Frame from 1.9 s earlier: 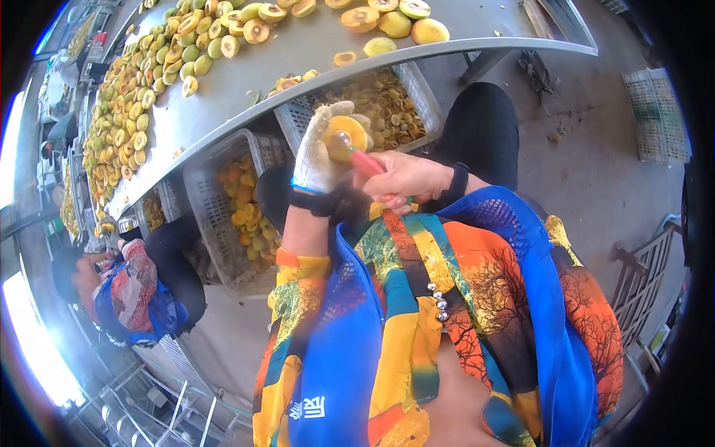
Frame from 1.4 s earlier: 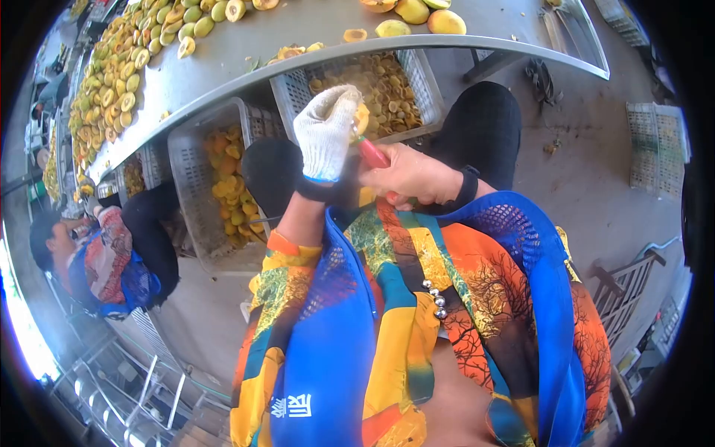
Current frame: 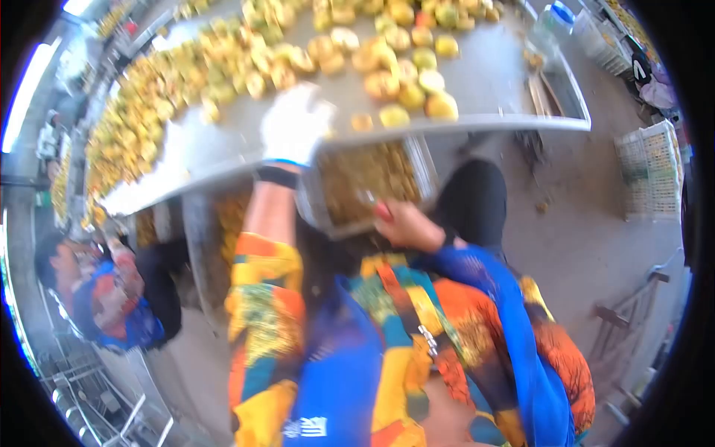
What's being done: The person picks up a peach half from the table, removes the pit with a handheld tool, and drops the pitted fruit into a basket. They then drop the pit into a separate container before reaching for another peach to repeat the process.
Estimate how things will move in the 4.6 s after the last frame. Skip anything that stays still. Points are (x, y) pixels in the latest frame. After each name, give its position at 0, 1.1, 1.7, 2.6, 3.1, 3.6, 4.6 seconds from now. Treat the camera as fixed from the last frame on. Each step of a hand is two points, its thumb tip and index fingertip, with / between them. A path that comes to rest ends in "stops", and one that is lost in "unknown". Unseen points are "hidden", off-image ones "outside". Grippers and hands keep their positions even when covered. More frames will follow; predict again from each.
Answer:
red-handled pitting tool: (379, 208) (390, 187) (358, 280) (393, 260) (378, 230) (377, 209) (374, 220)
orange-yellow peach half: hidden (362, 187) (305, 284) (336, 262) (359, 213) (357, 192) (360, 204)
left hand: (326, 111)/(312, 93) (345, 174)/(370, 172) (281, 273)/(302, 267) (303, 249)/(332, 241) (336, 192)/(351, 193) (333, 174)/(348, 172) (344, 176)/(360, 183)
right hand: (381, 220)/(386, 216) (374, 202)/(375, 192) (359, 298)/(367, 285) (385, 276)/(399, 242) (373, 245)/(383, 217) (377, 222)/(384, 211) (376, 233)/(383, 226)

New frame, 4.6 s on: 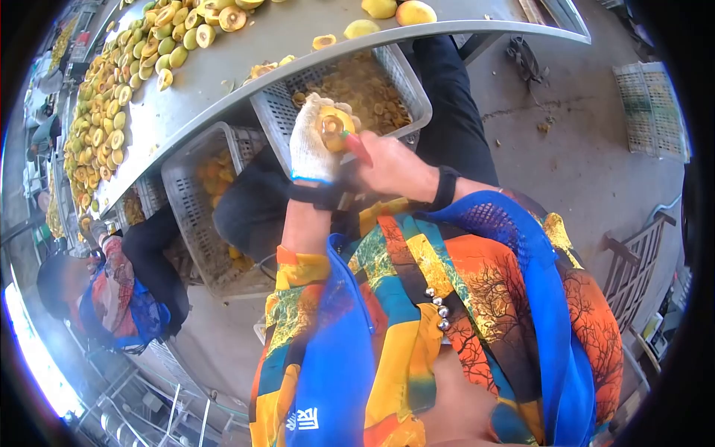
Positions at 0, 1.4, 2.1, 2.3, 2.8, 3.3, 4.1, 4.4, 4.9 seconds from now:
red-handled pitting tool: (353, 143) (351, 130) (352, 154) (352, 146) (344, 152) (342, 156) (351, 129) (361, 131) (384, 125)
orange-yellow peach half: (334, 127) (325, 124) (342, 137) (335, 131) (334, 130) (335, 129) (193, 238) hidden hidden
left hand: (308, 98)/(329, 103) (293, 112)/(316, 107) (325, 108)/(337, 110) (316, 102)/(333, 106) (315, 103)/(331, 109) (316, 102)/(329, 108) (178, 214)/(171, 216) (279, 64)/(262, 56) (360, 25)/(354, 21)
right hand: (358, 157)/(366, 148) (345, 148)/(362, 139) (357, 167)/(362, 158) (356, 165)/(357, 157) (350, 181)/(346, 175) (351, 188)/(344, 184) (363, 137)/(362, 130) (364, 143)/(367, 134) (379, 157)/(383, 145)

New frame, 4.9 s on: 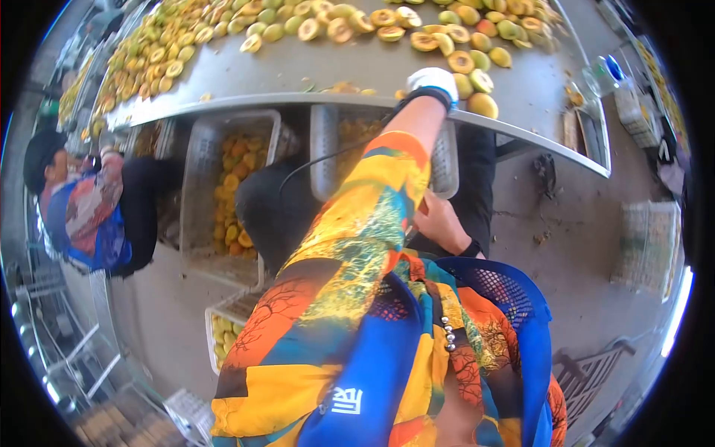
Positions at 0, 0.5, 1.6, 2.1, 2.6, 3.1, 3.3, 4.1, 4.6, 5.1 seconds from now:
red-handled pitting tool: (428, 184) (453, 188) (410, 192) (411, 190) (401, 184) (485, 67) (481, 69) (415, 171) (408, 180) (403, 181)
yellow-green peach half: (442, 89) (446, 79) (405, 168) (405, 167) (354, 149) hidden hidden hidden hidden hidden
pale green peach half: (481, 80) (481, 80) (481, 80) (481, 80) (481, 80) (484, 65) (485, 59) (385, 148) (405, 157) (392, 161)
left hand: (446, 98)/(441, 92) (449, 86)/(441, 78) (408, 130)/(423, 155) (402, 129)/(414, 147) (342, 113)/(362, 128) (222, 181)/(222, 182) (245, 170)/(245, 168) (366, 121)/(394, 132) (387, 134)/(402, 140) (380, 127)/(398, 142)
right hand: (413, 209)/(419, 201) (442, 198)/(448, 188) (415, 209)/(419, 199) (407, 216)/(401, 211) (402, 199)/(404, 191) (476, 78)/(488, 75) (470, 76)/(484, 79) (410, 181)/(423, 176) (407, 196)/(415, 191) (403, 198)/(406, 191)

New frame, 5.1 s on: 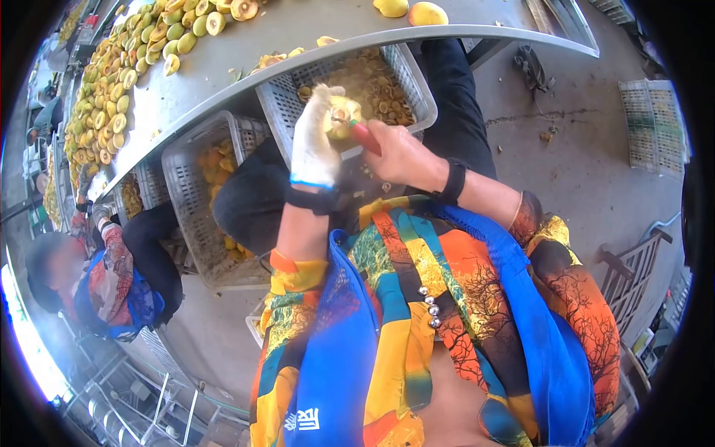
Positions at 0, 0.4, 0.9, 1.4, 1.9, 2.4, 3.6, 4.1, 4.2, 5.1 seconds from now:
red-handled pitting tool: (362, 134) (357, 144) (361, 147) (362, 147) (359, 134) (381, 142) (394, 113) (380, 126) (375, 125) (366, 130)
pale green peach half: (342, 117) (345, 121) (344, 130) (354, 124) (257, 122) hidden hidden hidden hidden hidden
yellow peach half: (391, 6) (391, 6) (391, 6) (391, 6) (391, 6) (391, 6) (371, 85) (362, 101) (354, 99) (355, 103)
left hand: (310, 89)/(340, 94) (325, 90)/(343, 99) (329, 92)/(351, 104) (332, 91)/(351, 100) (226, 109)/(249, 105) (338, 11)/outside (342, 61)/(362, 60) (349, 71)/(370, 73) (341, 72)/(368, 76) (342, 65)/(358, 75)
right hand: (368, 153)/(370, 143) (359, 167)/(362, 157) (366, 173)/(362, 171) (363, 179)/(359, 176) (367, 163)/(356, 152) (385, 162)/(384, 133) (393, 131)/(398, 109) (385, 144)/(391, 132) (382, 142)/(387, 133) (373, 153)/(371, 140)

